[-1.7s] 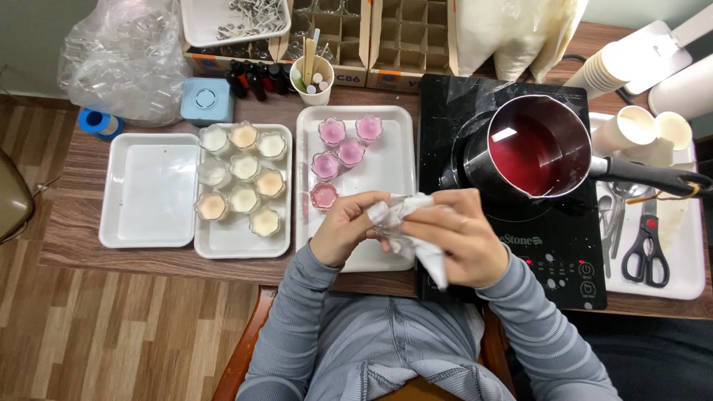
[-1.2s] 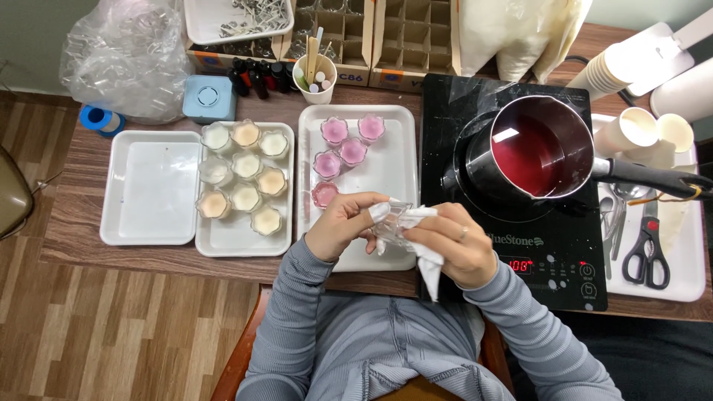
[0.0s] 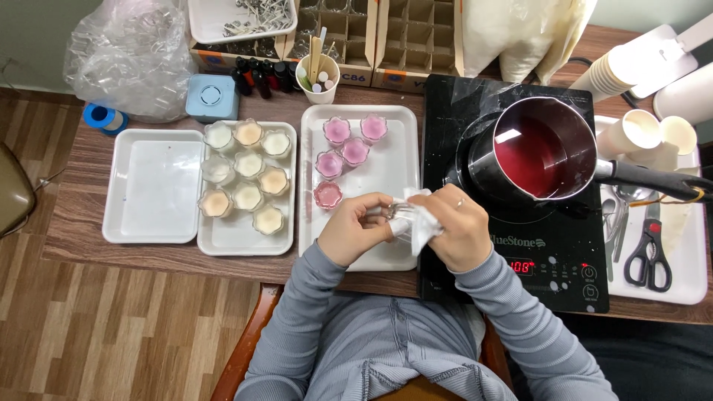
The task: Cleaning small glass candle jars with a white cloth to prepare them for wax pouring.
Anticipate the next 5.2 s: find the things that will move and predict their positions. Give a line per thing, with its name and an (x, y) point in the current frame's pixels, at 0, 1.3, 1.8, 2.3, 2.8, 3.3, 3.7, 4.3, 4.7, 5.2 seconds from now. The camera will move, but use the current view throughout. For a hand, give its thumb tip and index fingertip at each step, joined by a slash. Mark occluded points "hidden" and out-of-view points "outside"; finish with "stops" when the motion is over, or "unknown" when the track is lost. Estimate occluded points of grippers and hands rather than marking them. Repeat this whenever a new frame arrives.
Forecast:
white cloth: (417, 225) (428, 211) (411, 242) (414, 240) (400, 245) (403, 253) (403, 267) (402, 273) (428, 246) (432, 210)
small clear glass jar: (398, 215) (406, 217) (386, 226) (384, 219) (385, 206) (387, 210) (395, 227) (383, 241) (391, 225) (398, 168)
left hand: (400, 224)/(401, 211) (409, 234)/(409, 193) (396, 243)/(405, 221) (397, 236)/(407, 220) (383, 209)/(392, 193) (386, 226)/(387, 199) (391, 250)/(401, 204) (379, 235)/(391, 237) (384, 250)/(395, 211) (398, 184)/(388, 151)
right hand: (414, 221)/(414, 197) (418, 205)/(420, 190) (405, 238)/(399, 209) (409, 245)/(392, 209) (410, 232)/(393, 215) (415, 244)/(391, 223) (401, 258)/(399, 246) (408, 260)/(397, 246) (416, 235)/(410, 213) (437, 210)/(421, 181)

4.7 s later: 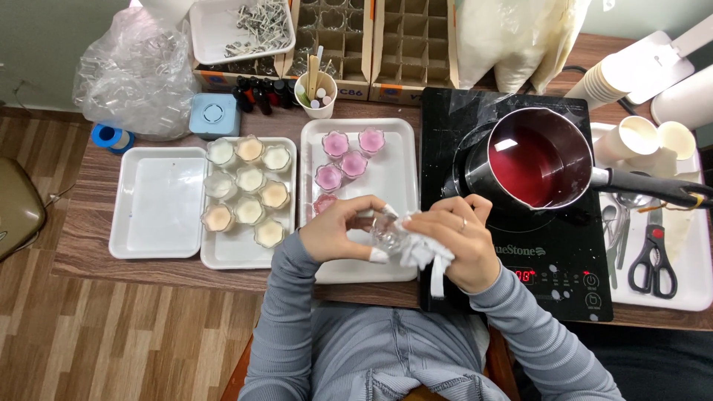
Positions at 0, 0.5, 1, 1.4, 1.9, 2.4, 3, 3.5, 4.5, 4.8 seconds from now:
white cloth: (426, 252) (429, 217) (427, 209) (440, 201) (429, 182) (420, 176) (420, 176) (426, 178) (428, 167) (428, 148)
small clear glass jar: (387, 232) (394, 176) (401, 173) (400, 185) stops
small clear glass jar: hidden hidden hidden hidden hidden hidden hidden (366, 31) (374, 41) (388, 93)
left hand: (383, 257)/(393, 218) (397, 192)/(386, 160) (389, 180)/(394, 166) (388, 145)/(378, 124) (365, 54)/(352, 47) (365, 39)/(364, 44) (372, 39)/(372, 42) (362, 41)/(361, 42) (360, 34)/(367, 31) (364, 85)/(378, 78)
right hand: (413, 241)/(407, 220) (434, 217)/(418, 189) (426, 208)/(416, 192) (437, 198)/(436, 193) (406, 177)/(420, 177) (400, 172)/(413, 171) (401, 169)/(413, 171) (410, 172)/(416, 169) (414, 168)/(410, 147) (430, 153)/(433, 113)

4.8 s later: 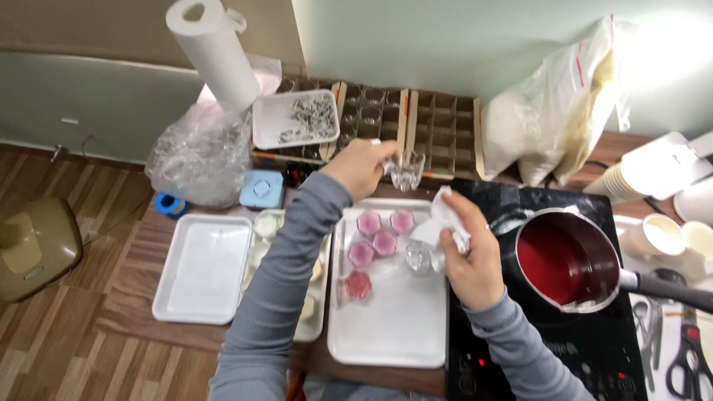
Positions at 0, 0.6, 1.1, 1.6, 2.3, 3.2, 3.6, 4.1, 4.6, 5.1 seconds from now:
white cloth: (442, 226) (440, 308) (462, 317) (437, 319) (434, 334) (453, 312) (422, 316) (427, 329) (447, 315) (450, 286)
small clear glass jar: (407, 170) (407, 269) (417, 293) (421, 292) (412, 300) (411, 303) (399, 310) (401, 310) (416, 298) (411, 293)
left hand: (385, 162)/(398, 156) (394, 276)/(407, 242) (421, 309)/(426, 275) (425, 306)/(432, 275) (410, 307)/(419, 281) (411, 326)/(408, 287) (411, 333)/(413, 295) (411, 322)/(416, 296) (411, 305)/(410, 279) (408, 298)/(409, 277)
right hand: (444, 231)/(447, 196) (420, 305)/(426, 289) (442, 311)/(453, 297) (448, 323)/(429, 306) (433, 328)/(418, 314) (441, 307)/(448, 295) (426, 319)/(428, 300) (439, 311)/(431, 297) (433, 304)/(446, 308) (427, 320)/(419, 308)

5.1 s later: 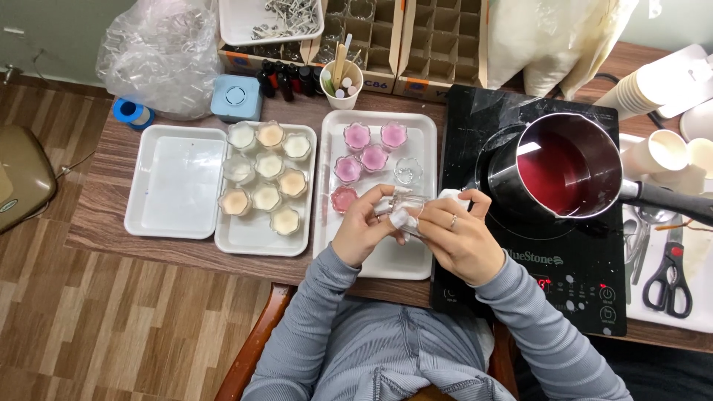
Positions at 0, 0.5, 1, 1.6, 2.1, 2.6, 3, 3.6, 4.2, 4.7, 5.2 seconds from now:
white cloth: (448, 200) (428, 207) (431, 215) (420, 207) (424, 221) (418, 215) (426, 207) (434, 194) (436, 201) (452, 193) (443, 207)
small clear glass jar: (407, 212) (403, 203) (404, 207) (398, 209) (406, 222) (402, 223) (404, 219) (401, 205) (393, 208) (391, 205) (415, 218)
left hand: (403, 215)/(405, 197) (407, 212)/(398, 186) (401, 211)/(399, 190) (397, 214)/(396, 191) (410, 234)/(411, 211) (406, 225)/(408, 215) (401, 225)/(402, 206) (399, 220)/(391, 199) (394, 218)/(393, 201) (401, 222)/(390, 195) (420, 237)/(412, 217)
right hand: (422, 237)/(414, 224) (426, 228)/(416, 205) (421, 232)/(428, 215) (432, 214)/(427, 210) (432, 218)/(424, 206) (437, 222)/(415, 206) (446, 215)/(428, 201) (420, 237)/(412, 221) (431, 244)/(411, 230) (415, 229)/(412, 207) (430, 194)/(413, 192)

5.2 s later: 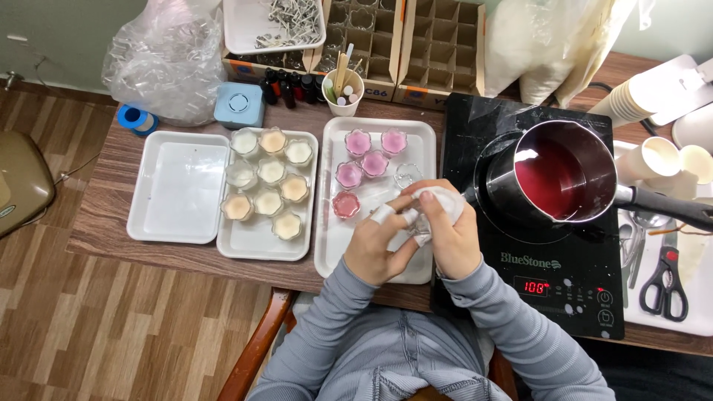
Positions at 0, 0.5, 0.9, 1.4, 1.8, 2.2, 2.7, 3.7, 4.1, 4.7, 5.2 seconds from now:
white cloth: (440, 207) (422, 214) (417, 226) (429, 228) (441, 189) (412, 175) (412, 156) (410, 108) (409, 105) (412, 103) (402, 114)
small clear glass jar: (413, 218) (399, 229) (405, 235) (405, 226) (402, 216) (384, 207) (389, 198) stops
left hand: (418, 237)/(410, 217) (402, 236)/(411, 212) (399, 243)/(398, 228) (391, 225)/(394, 212) (362, 206)/(365, 187) (366, 207)/(367, 184) (381, 165)/(383, 145) (354, 68)/(357, 60) (358, 65)/(356, 61) (364, 70)/(360, 66) (371, 52)/(348, 42)
right hand: (427, 195)/(411, 193) (420, 232)/(397, 192) (427, 227)/(410, 212) (435, 218)/(413, 199) (414, 210)/(404, 197) (389, 192)/(385, 182) (396, 182)/(390, 181) (374, 125)/(382, 126) (372, 123)/(379, 124) (375, 121)/(382, 122) (380, 116)/(384, 115)

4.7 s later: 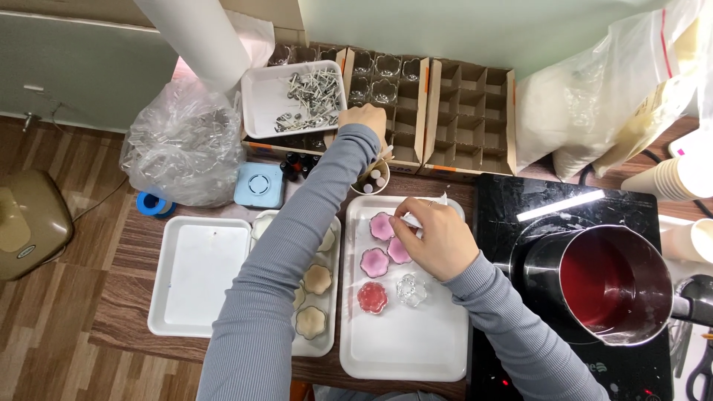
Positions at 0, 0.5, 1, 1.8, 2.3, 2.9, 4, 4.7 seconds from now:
white cloth: (435, 204) (424, 217) (455, 221) (470, 320) (438, 326) (475, 325) (471, 338) (469, 365)
small clear glass jar: hidden (379, 119) (403, 175) (431, 304) (425, 317) (431, 308) (448, 326) (445, 326)
left hand: (377, 134)/(374, 128) (386, 126)/(362, 111) (389, 173)/(406, 164) (425, 317)/(428, 288) (431, 329)/(428, 296) (437, 328)/(426, 283) (456, 355)/(448, 305) (448, 354)/(443, 306)
right hand: (393, 223)/(400, 220) (400, 219)/(403, 215) (472, 207)/(495, 189) (463, 358)/(445, 335) (448, 352)/(438, 324) (480, 342)/(460, 317) (463, 363)/(461, 348) (463, 389)/(449, 338)

